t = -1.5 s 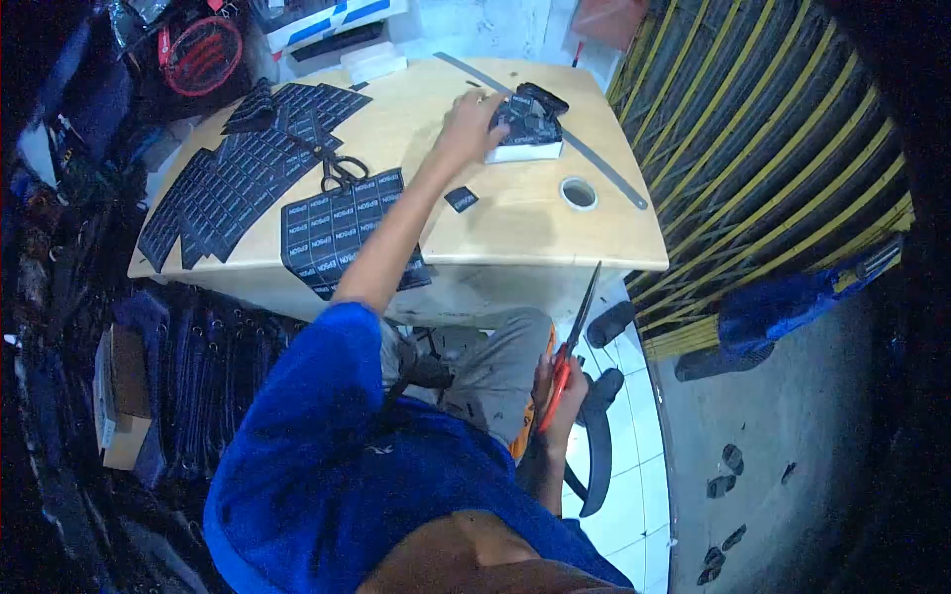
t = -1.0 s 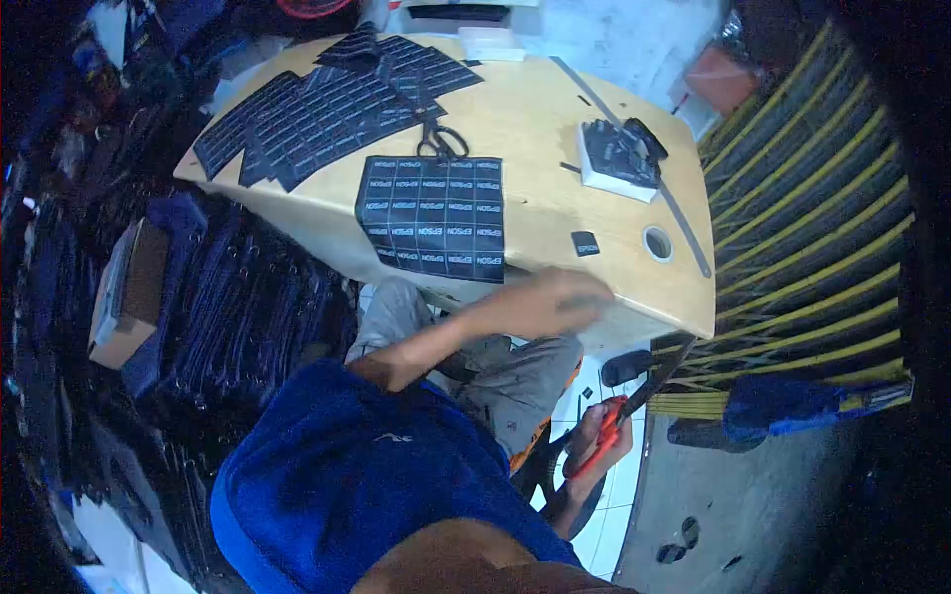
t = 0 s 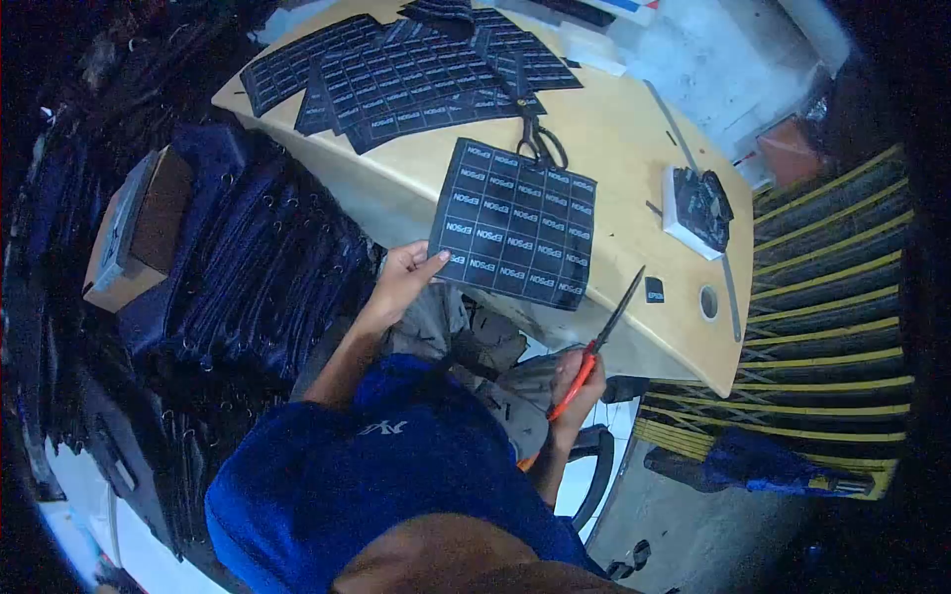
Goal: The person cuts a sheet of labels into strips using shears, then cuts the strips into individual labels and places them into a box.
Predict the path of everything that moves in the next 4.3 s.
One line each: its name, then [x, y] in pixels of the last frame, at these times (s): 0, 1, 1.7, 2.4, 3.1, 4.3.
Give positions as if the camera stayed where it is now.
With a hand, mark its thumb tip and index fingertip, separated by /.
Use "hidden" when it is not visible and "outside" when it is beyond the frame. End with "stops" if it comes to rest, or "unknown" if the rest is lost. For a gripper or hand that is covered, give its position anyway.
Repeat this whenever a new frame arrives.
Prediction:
orange-handled shears: [593, 349] [563, 339] [472, 395] [462, 361] [459, 349] [456, 343]
left hand: [446, 255]/[454, 253] [435, 263]/[445, 263] [443, 273]/[448, 279] [443, 272]/[442, 280] [441, 273]/[438, 286] [447, 262]/[450, 268]
right hand: [571, 352]/[571, 357] [531, 344]/[544, 350] [443, 427]/[459, 404] [445, 367]/[439, 376] [448, 350]/[434, 364] [441, 348]/[440, 365]

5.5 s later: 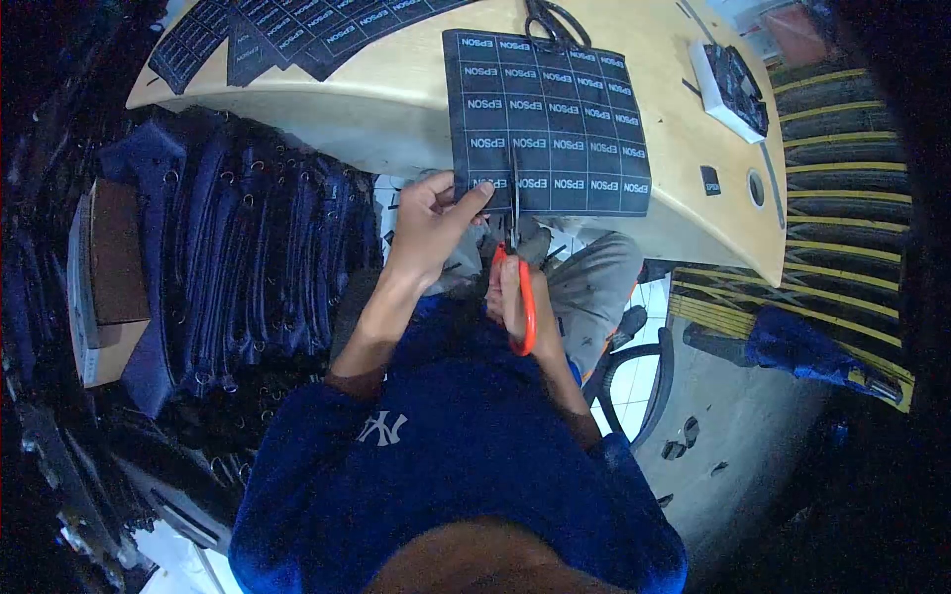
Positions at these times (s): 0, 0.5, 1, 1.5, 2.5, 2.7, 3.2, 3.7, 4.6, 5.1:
orange-handled shears: [513, 249] [509, 251] [511, 246] [513, 233] [512, 220] [511, 217] [513, 204] [508, 202] [514, 177] [509, 167]
left hand: [489, 190]/[492, 188] [488, 187]/[491, 182] [494, 144]/[496, 141] [495, 146]/[499, 142] [489, 118]/[493, 123] [484, 116]/[490, 124] [487, 125]/[492, 126] [487, 118]/[492, 123] [485, 106]/[488, 116] [487, 105]/[492, 117]
right hand: [505, 259]/[493, 288] [497, 257]/[492, 287] [495, 259]/[492, 282] [498, 242]/[494, 267] [507, 229]/[495, 261] [504, 228]/[494, 257] [512, 204]/[493, 246] [513, 196]/[492, 249] [522, 158]/[503, 223] [509, 153]/[492, 222]

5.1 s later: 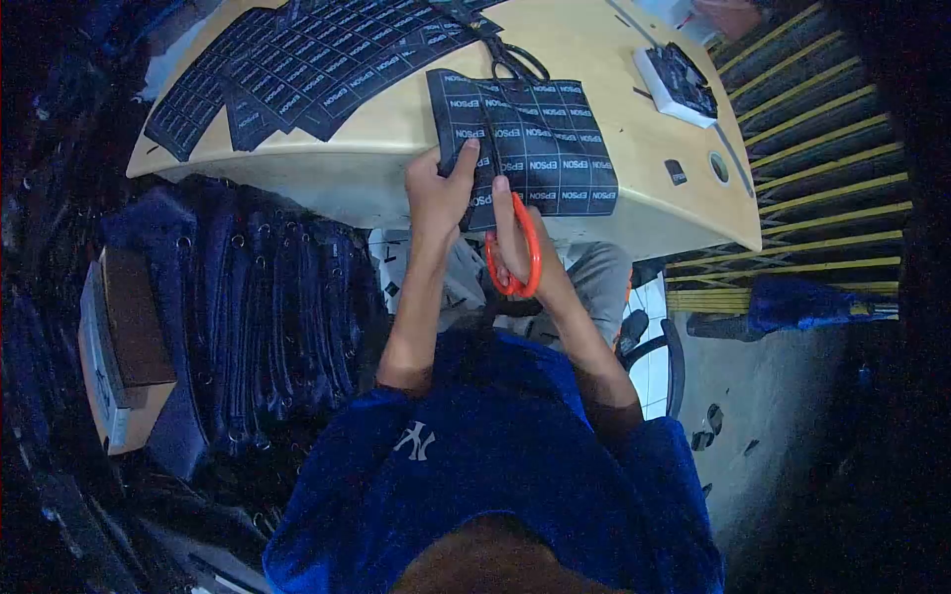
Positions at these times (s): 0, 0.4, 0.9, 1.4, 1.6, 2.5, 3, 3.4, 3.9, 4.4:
orange-handled shears: [502, 196] [510, 198] [519, 198] [522, 191] [521, 187] [516, 188] [515, 171] [512, 168] stops
black Epson label sheet: [525, 146] [531, 149] [533, 147] [536, 146] [533, 145] [530, 148] [542, 145] [539, 146] [536, 146] [548, 142]
left hand: [474, 146]/[479, 157] [472, 121]/[457, 133] [465, 120]/[447, 132] [469, 120]/[459, 129] [463, 125]/[455, 131] [469, 127]/[460, 126] [469, 133]/[462, 125] [465, 132]/[453, 125] [464, 132]/[454, 127] [458, 135]/[452, 129]
right hand: [501, 184]/[495, 247] [514, 187]/[504, 241] [530, 178]/[509, 241] [526, 164]/[522, 225] [526, 159]/[525, 225] [512, 158]/[501, 213] [516, 140]/[503, 196] [507, 136]/[502, 198] [503, 139]/[509, 205] [514, 129]/[510, 195]

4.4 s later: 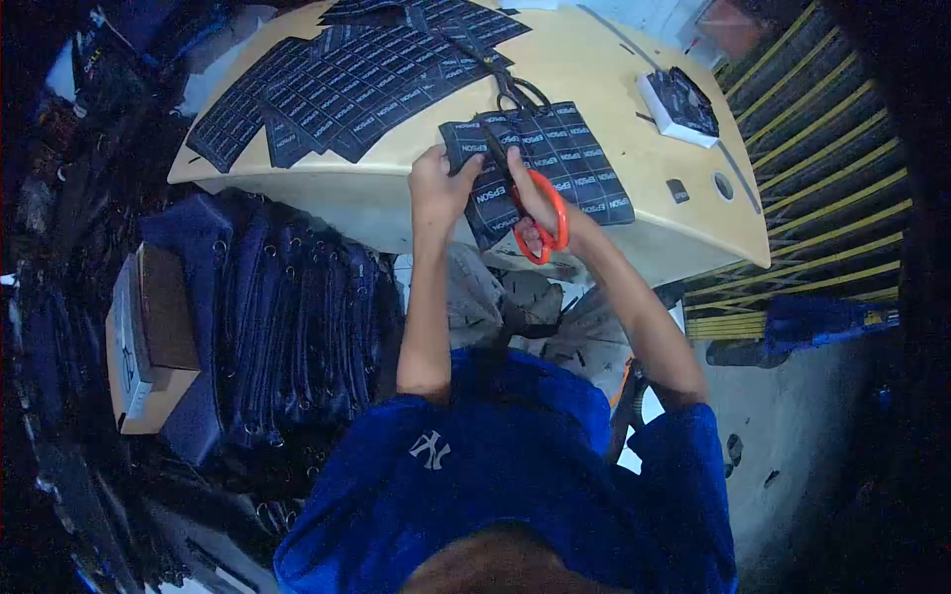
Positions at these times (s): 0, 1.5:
orange-handled shears: [519, 181] [669, 212]
black Epson label sheet: [553, 166] [586, 158]
black Epson label strip: [478, 184] [584, 269]
left hand: [471, 161]/[466, 155] [589, 266]/[585, 226]
right hand: [515, 151]/[515, 212] [609, 233]/[628, 235]

